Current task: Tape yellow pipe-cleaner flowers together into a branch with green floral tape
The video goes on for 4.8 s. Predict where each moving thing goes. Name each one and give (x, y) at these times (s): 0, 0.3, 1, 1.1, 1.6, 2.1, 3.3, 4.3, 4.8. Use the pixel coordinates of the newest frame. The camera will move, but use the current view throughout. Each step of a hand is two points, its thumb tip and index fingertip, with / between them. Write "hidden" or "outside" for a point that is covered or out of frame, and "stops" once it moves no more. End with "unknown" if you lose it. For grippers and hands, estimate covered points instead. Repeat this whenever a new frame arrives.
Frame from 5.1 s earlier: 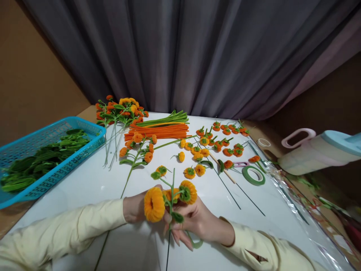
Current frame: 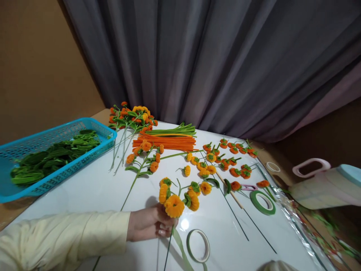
yellow pipe-cleaner flower branch: (175, 203) (176, 204) (175, 202) (175, 202) (174, 202) (173, 202) (172, 202) (162, 211) (167, 212)
yellow pipe-cleaner flower head: (205, 188) (205, 188) (205, 188) (205, 188) (205, 188) (205, 188) (205, 188) (205, 188) (195, 184)
left hand: (172, 233)/(165, 219) (174, 233)/(166, 220) (173, 232)/(165, 220) (172, 230)/(164, 219) (172, 230)/(164, 218) (171, 228)/(164, 219) (169, 231)/(163, 220) (169, 225)/(152, 230) unknown

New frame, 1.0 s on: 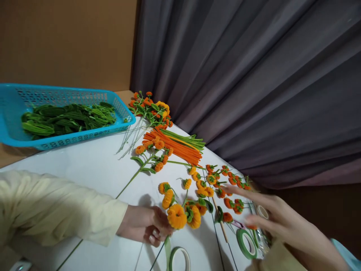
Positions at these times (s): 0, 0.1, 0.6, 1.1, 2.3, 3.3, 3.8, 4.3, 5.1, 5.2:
yellow pipe-cleaner flower branch: (179, 213) (179, 213) (178, 212) (178, 212) (173, 210) (163, 216) (166, 219) (168, 222) (175, 212) (176, 213)
small green pipe-cleaner leaf: hidden hidden hidden hidden hidden hidden hidden hidden (208, 215) (212, 244)
yellow pipe-cleaner flower head: (201, 209) (201, 209) (201, 209) (201, 209) (201, 209) (201, 209) (200, 202) (194, 199) (187, 197) (187, 197)
left hand: (173, 244)/(162, 226) (174, 242)/(162, 225) (173, 241)/(163, 224) (174, 240)/(162, 225) (165, 239)/(160, 224) (170, 235)/(146, 230) unknown
right hand: (242, 220)/(227, 192) (206, 192)/(199, 180) (171, 188)/(162, 188) (171, 190)/(163, 190) (212, 193)/(205, 191) (196, 223)/(189, 209) (202, 216)/(206, 199) (156, 174)/(156, 175) (212, 219)/(212, 220) (221, 250)/(219, 244)

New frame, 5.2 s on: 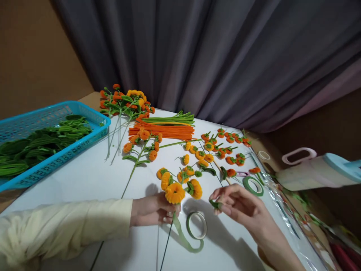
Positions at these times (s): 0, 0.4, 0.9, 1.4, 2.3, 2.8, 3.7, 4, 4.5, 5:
small green pipe-cleaner leaf: (215, 204) (208, 227) (185, 209) (183, 210) (184, 212) (185, 210) (184, 212) (184, 211) (182, 213) (180, 216)
left hand: (180, 212)/(172, 208) (186, 207)/(177, 207) (182, 203)/(181, 201) (183, 203)/(179, 205) (187, 206)/(184, 207) (187, 205)/(191, 202) (187, 203)/(187, 199) (188, 205)/(189, 199) (187, 206)/(186, 204) (187, 209)/(181, 206)
right hand: (224, 206)/(222, 201) (212, 232)/(207, 229) (203, 217)/(186, 205) (196, 223)/(186, 212) (195, 221)/(186, 213) (191, 216)/(185, 211) (180, 215)/(185, 223) (180, 213)/(184, 222) (184, 214)/(186, 224) (182, 213)/(180, 222)

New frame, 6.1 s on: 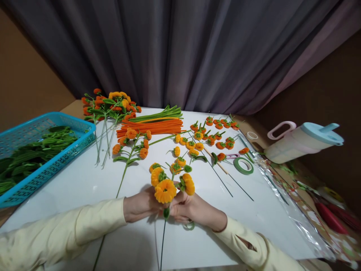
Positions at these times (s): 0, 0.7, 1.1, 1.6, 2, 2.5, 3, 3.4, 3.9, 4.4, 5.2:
yellow pipe-cleaner flower branch: (168, 188) (173, 182) (170, 185) (171, 185) (174, 184) (176, 195) (171, 187) (168, 180) (172, 179) (170, 181) (168, 184)
small green pipe-cleaner leaf: (166, 212) hidden hidden (176, 198) (167, 193) (163, 193) (178, 203) (173, 196) (177, 195) (176, 196) (175, 203)
left hand: (172, 207)/(167, 206) (179, 197)/(176, 194) (179, 200)/(171, 199) (177, 201)/(172, 204) (175, 201)/(169, 194) (177, 205)/(172, 211) (169, 167)/(173, 160) (181, 159)/(176, 167) (177, 149)/(178, 151) (173, 200)/(172, 197) (176, 203)/(174, 195)
right hand: (167, 214)/(171, 221) (173, 203)/(185, 221) (171, 205)/(170, 215) (171, 211)/(164, 219) (172, 207)/(180, 232) (171, 215)/(165, 229) (172, 208)/(182, 235) (167, 203)/(183, 225) (172, 200)/(177, 221) (171, 203)/(173, 222) (170, 208)/(171, 219)

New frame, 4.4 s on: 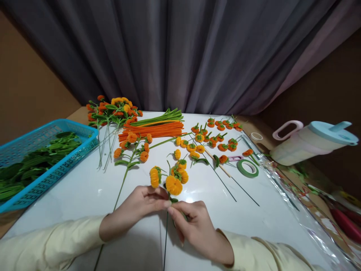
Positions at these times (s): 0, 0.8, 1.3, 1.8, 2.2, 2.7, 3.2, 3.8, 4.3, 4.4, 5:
yellow pipe-cleaner flower branch: (169, 185) (166, 188) (172, 193) (170, 183) (168, 182) (169, 182) (169, 181) (168, 180) (168, 180) (168, 179) (165, 179)
small green pipe-cleaner leaf: (174, 200) (173, 208) (171, 217) (174, 196) (171, 192) (170, 194) (171, 194) (170, 193) (171, 192) (171, 191) (169, 190)
yellow pipe-cleaner flower head: (180, 166) (180, 166) (180, 166) (180, 166) (180, 166) (180, 166) (180, 166) (180, 166) (180, 166) (181, 165) (203, 191)
left hand: (171, 204)/(171, 202) (174, 208)/(172, 200) (175, 208)/(176, 207) (171, 201)/(167, 212) (171, 200)/(170, 204) (172, 203)/(166, 207) (172, 205)/(165, 206) (173, 203)/(165, 205) (173, 202)/(166, 203) stops
right hand: (169, 208)/(171, 228) (167, 213)/(169, 224) (169, 223)/(182, 225) (162, 208)/(171, 223) (160, 209)/(168, 222) (167, 211)/(176, 233) (175, 210)/(175, 211) (166, 171)/(163, 173) (185, 154)/(180, 159) (182, 161)/(183, 164) (200, 193)/(199, 183)

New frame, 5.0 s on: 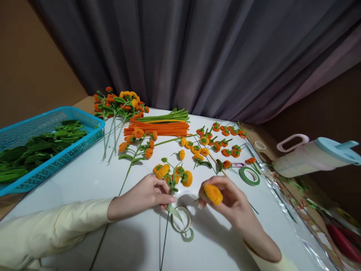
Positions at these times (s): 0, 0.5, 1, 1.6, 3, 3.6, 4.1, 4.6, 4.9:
yellow pipe-cleaner flower branch: (171, 178) (172, 178) (173, 178) (173, 180) (175, 186) (181, 209) (174, 197) (176, 183) (176, 181)
yellow pipe-cleaner flower head: (212, 194) (187, 196) (184, 194) (181, 196) (182, 199) hidden hidden hidden hidden
left hand: (178, 202)/(170, 200) (178, 201)/(169, 200) (177, 203)/(176, 206) (177, 206)/(178, 205) (180, 207)/(181, 210) (179, 223)/(184, 205) (173, 202)/(170, 201) (179, 189)/(176, 189) (175, 189)/(171, 182)
right hand: (208, 196)/(207, 185) (180, 198)/(183, 189) (182, 197)/(178, 189) (183, 203)/(185, 195) (173, 213)/(175, 219) (168, 215)/(171, 216) (174, 221)/(169, 231) (175, 205)/(177, 223) (177, 200)/(175, 212)

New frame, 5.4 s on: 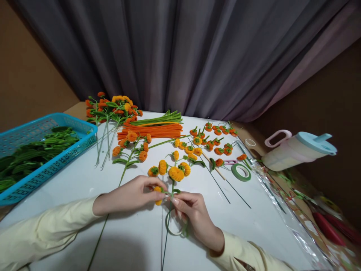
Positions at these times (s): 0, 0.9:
right hand: (171, 198)/(170, 209) (166, 205)/(174, 221)

